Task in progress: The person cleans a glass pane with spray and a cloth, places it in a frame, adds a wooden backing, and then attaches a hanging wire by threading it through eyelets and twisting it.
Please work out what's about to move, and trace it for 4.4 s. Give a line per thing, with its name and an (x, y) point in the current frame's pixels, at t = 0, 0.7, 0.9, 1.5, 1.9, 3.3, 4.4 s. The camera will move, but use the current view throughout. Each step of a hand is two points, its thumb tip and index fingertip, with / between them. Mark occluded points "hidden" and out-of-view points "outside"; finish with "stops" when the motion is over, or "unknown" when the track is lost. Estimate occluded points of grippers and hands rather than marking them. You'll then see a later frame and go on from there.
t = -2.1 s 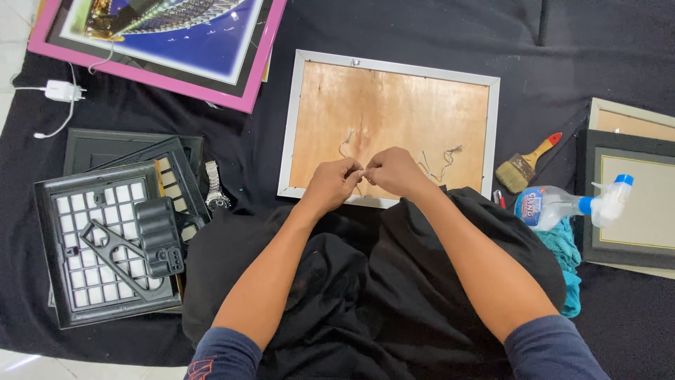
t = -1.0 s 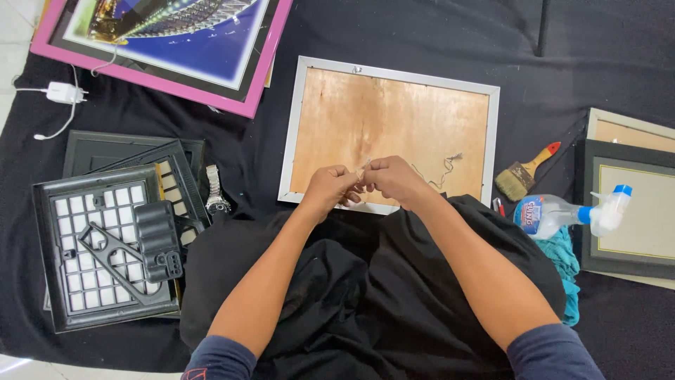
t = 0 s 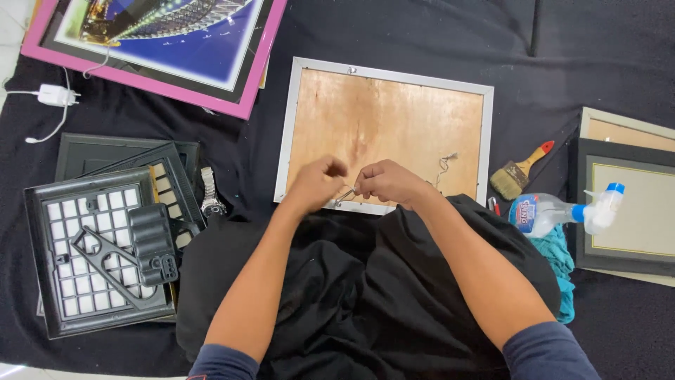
thin hanging wire: (352, 190) (352, 185) (351, 185) (355, 180) (359, 180) (350, 177) (357, 179)
left hand: (339, 183)/(345, 172) (351, 184)/(352, 185) (352, 182)/(354, 183) (346, 190)/(342, 182) (354, 193)/(360, 189) (351, 163)/(352, 177) (353, 189)/(355, 187)
right hand: (362, 191)/(361, 195) (361, 186)/(358, 188) (360, 185)/(358, 186) (363, 180)/(359, 181) (362, 179)/(366, 172) (356, 181)/(355, 183) (361, 179)/(364, 174)

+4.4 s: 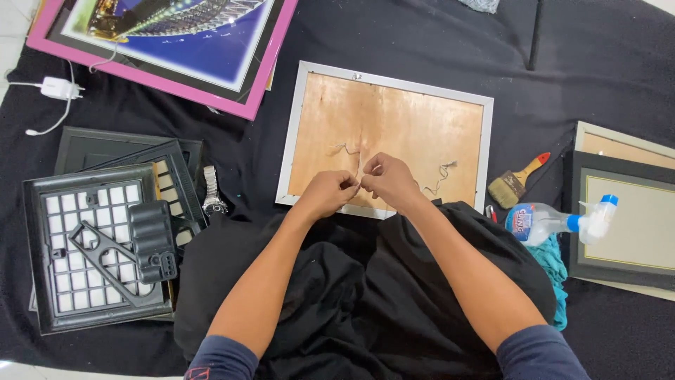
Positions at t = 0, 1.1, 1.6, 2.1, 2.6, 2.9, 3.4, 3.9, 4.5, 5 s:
left hand: (355, 191)/(356, 190) (360, 196)/(360, 197) (356, 196)/(357, 200) (351, 190)/(354, 198) (334, 185)/(333, 177) (354, 192)/(358, 191) (354, 187)/(359, 190) (354, 192)/(359, 194) (370, 198)/(353, 199) (363, 196)/(360, 204)
right hand: (363, 181)/(366, 176) (368, 191)/(366, 196) (365, 194)/(360, 191) (362, 193)/(360, 193) (368, 178)/(366, 185) (365, 175)/(368, 185) (365, 183)/(365, 185) (365, 189)/(365, 189) stops

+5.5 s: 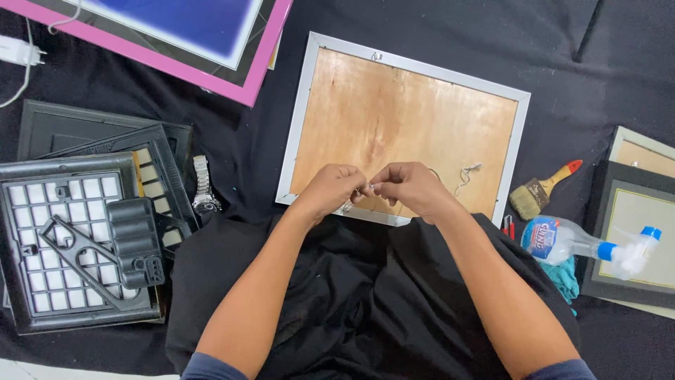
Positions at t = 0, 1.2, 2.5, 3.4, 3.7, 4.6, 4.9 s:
left hand: (369, 185)/(365, 195) (335, 152)/(338, 140) (372, 194)/(365, 202) (339, 140)/(338, 129) (365, 192)/(368, 191) (382, 213)/(364, 199) (373, 201)/(369, 201)

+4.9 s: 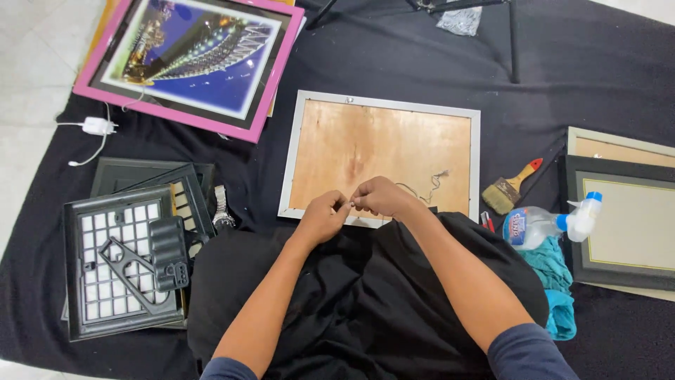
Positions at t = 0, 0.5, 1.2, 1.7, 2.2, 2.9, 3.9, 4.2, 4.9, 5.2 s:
left hand: (348, 206)/(347, 209) (346, 206)/(346, 211) (344, 198)/(344, 204) (340, 188)/(339, 192) (337, 203)/(346, 201) (348, 211)/(342, 208) (335, 187)/(342, 195) (324, 182)/(327, 172) (336, 205)/(342, 205) (343, 208)/(340, 207)
right hand: (356, 201)/(355, 206) (360, 206)/(355, 204) (357, 202)/(354, 205) (352, 194)/(351, 197) (356, 195)/(357, 193) (355, 198)/(356, 207) (344, 201)/(341, 197) (346, 189)/(345, 197) (353, 204)/(354, 209) (347, 204)/(347, 213)

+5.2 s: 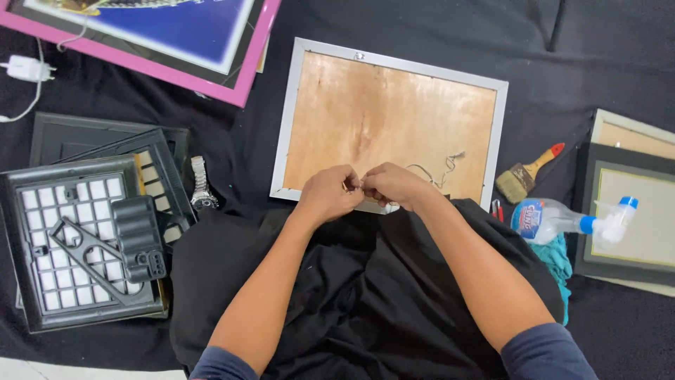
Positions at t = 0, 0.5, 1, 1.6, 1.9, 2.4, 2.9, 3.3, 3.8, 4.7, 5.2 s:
thin hanging wire: (362, 187) (361, 188) (359, 183) (347, 181) (354, 179) (355, 182) (353, 192) (355, 187) (349, 183) stops
left hand: (359, 192)/(354, 188) (359, 194)/(350, 190) (355, 185)/(353, 194) (348, 167)/(350, 180) (337, 158)/(338, 167) (351, 194)/(352, 193) (347, 193)/(348, 195) (353, 192)/(345, 194) (343, 181)/(342, 194) (344, 177)/(344, 186) (345, 177)/(345, 187)
right hand: (362, 185)/(361, 194) (361, 184)/(365, 191) (364, 183)/(362, 186) (357, 184)/(353, 183) (354, 176)/(357, 185) (359, 183)/(360, 184) (358, 189)/(360, 190) (356, 183)/(354, 188) (357, 181)/(353, 187) (355, 185)/(354, 174) (355, 186)/(353, 178)

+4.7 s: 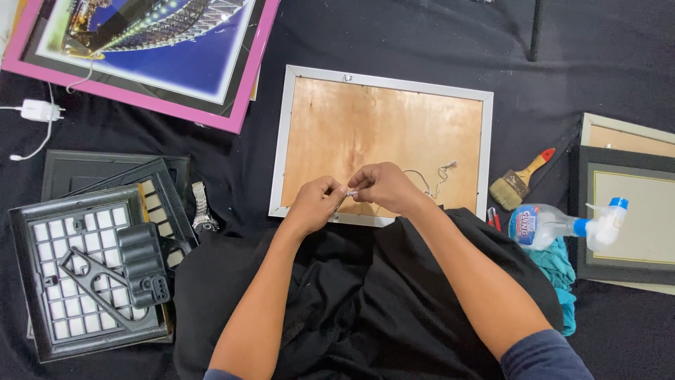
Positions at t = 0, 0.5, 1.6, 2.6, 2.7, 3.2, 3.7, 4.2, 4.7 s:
left hand: (342, 191)/(343, 199) (343, 191)/(344, 200) (339, 185)/(340, 198) (341, 204)/(343, 199) (343, 205)/(347, 200) (343, 204)/(345, 202) (357, 201)/(351, 201) (349, 192)/(348, 194) (347, 188)/(346, 195)
right hand: (354, 198)/(352, 187) (354, 199)/(352, 192) (354, 195)/(349, 191) (355, 190)/(356, 186) (356, 190)/(356, 188) (359, 197)/(358, 202) (358, 195)/(354, 199) stops

